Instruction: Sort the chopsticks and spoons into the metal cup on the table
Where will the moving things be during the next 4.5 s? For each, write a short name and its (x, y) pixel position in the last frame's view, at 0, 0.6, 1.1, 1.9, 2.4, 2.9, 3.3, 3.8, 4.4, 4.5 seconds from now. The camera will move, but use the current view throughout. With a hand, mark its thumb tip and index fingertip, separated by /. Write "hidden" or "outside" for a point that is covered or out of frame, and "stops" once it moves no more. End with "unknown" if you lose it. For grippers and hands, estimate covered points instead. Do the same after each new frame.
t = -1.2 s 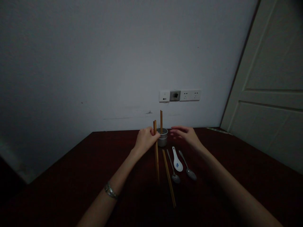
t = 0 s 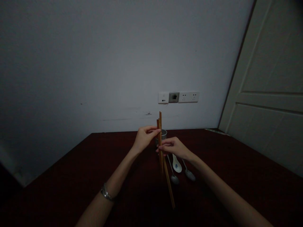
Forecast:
pair of brown wooden chopsticks: (160, 148) (159, 151) (162, 154) (164, 156) (158, 151) (158, 152) (158, 154) (157, 155) (167, 112) (167, 111)
left hand: (160, 130)/(160, 130) (161, 133)/(162, 134) (166, 138)/(167, 137) (167, 139)/(169, 138) (159, 130)/(160, 131) (160, 131)/(159, 132) (159, 131)/(160, 132) (160, 132)/(160, 134) (138, 137)/(139, 138) (137, 139)/(138, 140)
right hand: (159, 148)/(157, 149) (167, 139)/(161, 132) (170, 137)/(163, 127) (168, 136)/(163, 128) (164, 142)/(160, 143) (157, 146)/(155, 146) (156, 145)/(156, 144) (155, 146)/(155, 146) (166, 108)/(168, 109) (166, 106)/(168, 107)

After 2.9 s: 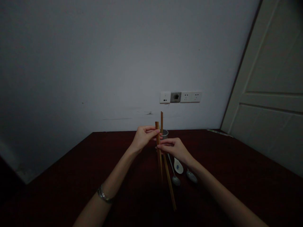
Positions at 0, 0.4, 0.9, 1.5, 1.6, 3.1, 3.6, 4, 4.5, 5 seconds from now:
pair of brown wooden chopsticks: (160, 153) (160, 154) (158, 155) (169, 111) (169, 110) (164, 125) stops
left hand: (162, 131)/(161, 132) (161, 131)/(161, 132) (162, 132)/(162, 134) (139, 137)/(140, 138) (137, 139)/(139, 139) (137, 142)/(139, 143) (138, 142)/(139, 143) (137, 143)/(139, 143) (138, 142)/(139, 143) (138, 142)/(138, 140)
right hand: (158, 146)/(157, 146) (158, 145)/(157, 144) (157, 146)/(157, 146) (168, 107)/(170, 108) (168, 105)/(170, 106) (163, 123)/(164, 124) (164, 125)/(164, 124) (171, 126)/(171, 125) (197, 145)/(196, 143) (197, 146)/(194, 145)

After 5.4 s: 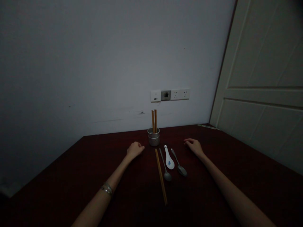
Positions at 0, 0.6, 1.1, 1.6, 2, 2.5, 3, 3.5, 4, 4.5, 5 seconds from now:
pair of light brown wooden chopsticks: (161, 176) (161, 176) (160, 177) (155, 164) (151, 153) (152, 154) (152, 153) (148, 151) stops
left hand: (143, 147)/(142, 149) (160, 155)/(156, 156) (159, 155)/(156, 156) (155, 142)/(153, 145) (152, 131)/(149, 135) (153, 132)/(151, 136) (153, 131)/(154, 130) (149, 133)/(151, 133) (149, 134)/(151, 133) (150, 134)/(152, 134) (150, 135)/(152, 135)
right hand: (187, 142)/(184, 141) (186, 142)/(184, 141) (186, 142)/(184, 141) (187, 139)/(185, 138) (167, 137)/(165, 135) (150, 153)/(148, 152) (152, 153)/(149, 150) (150, 154)/(147, 146) (151, 132)/(145, 124) stops

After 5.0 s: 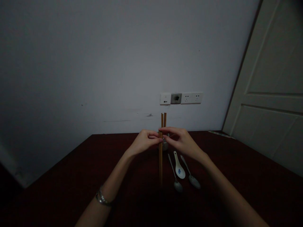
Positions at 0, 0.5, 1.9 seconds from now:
left hand: (163, 140)/(164, 140) (162, 140)/(164, 139) (158, 132)/(158, 132)
right hand: (165, 137)/(158, 131) (165, 135)/(159, 127) (155, 146)/(154, 146)

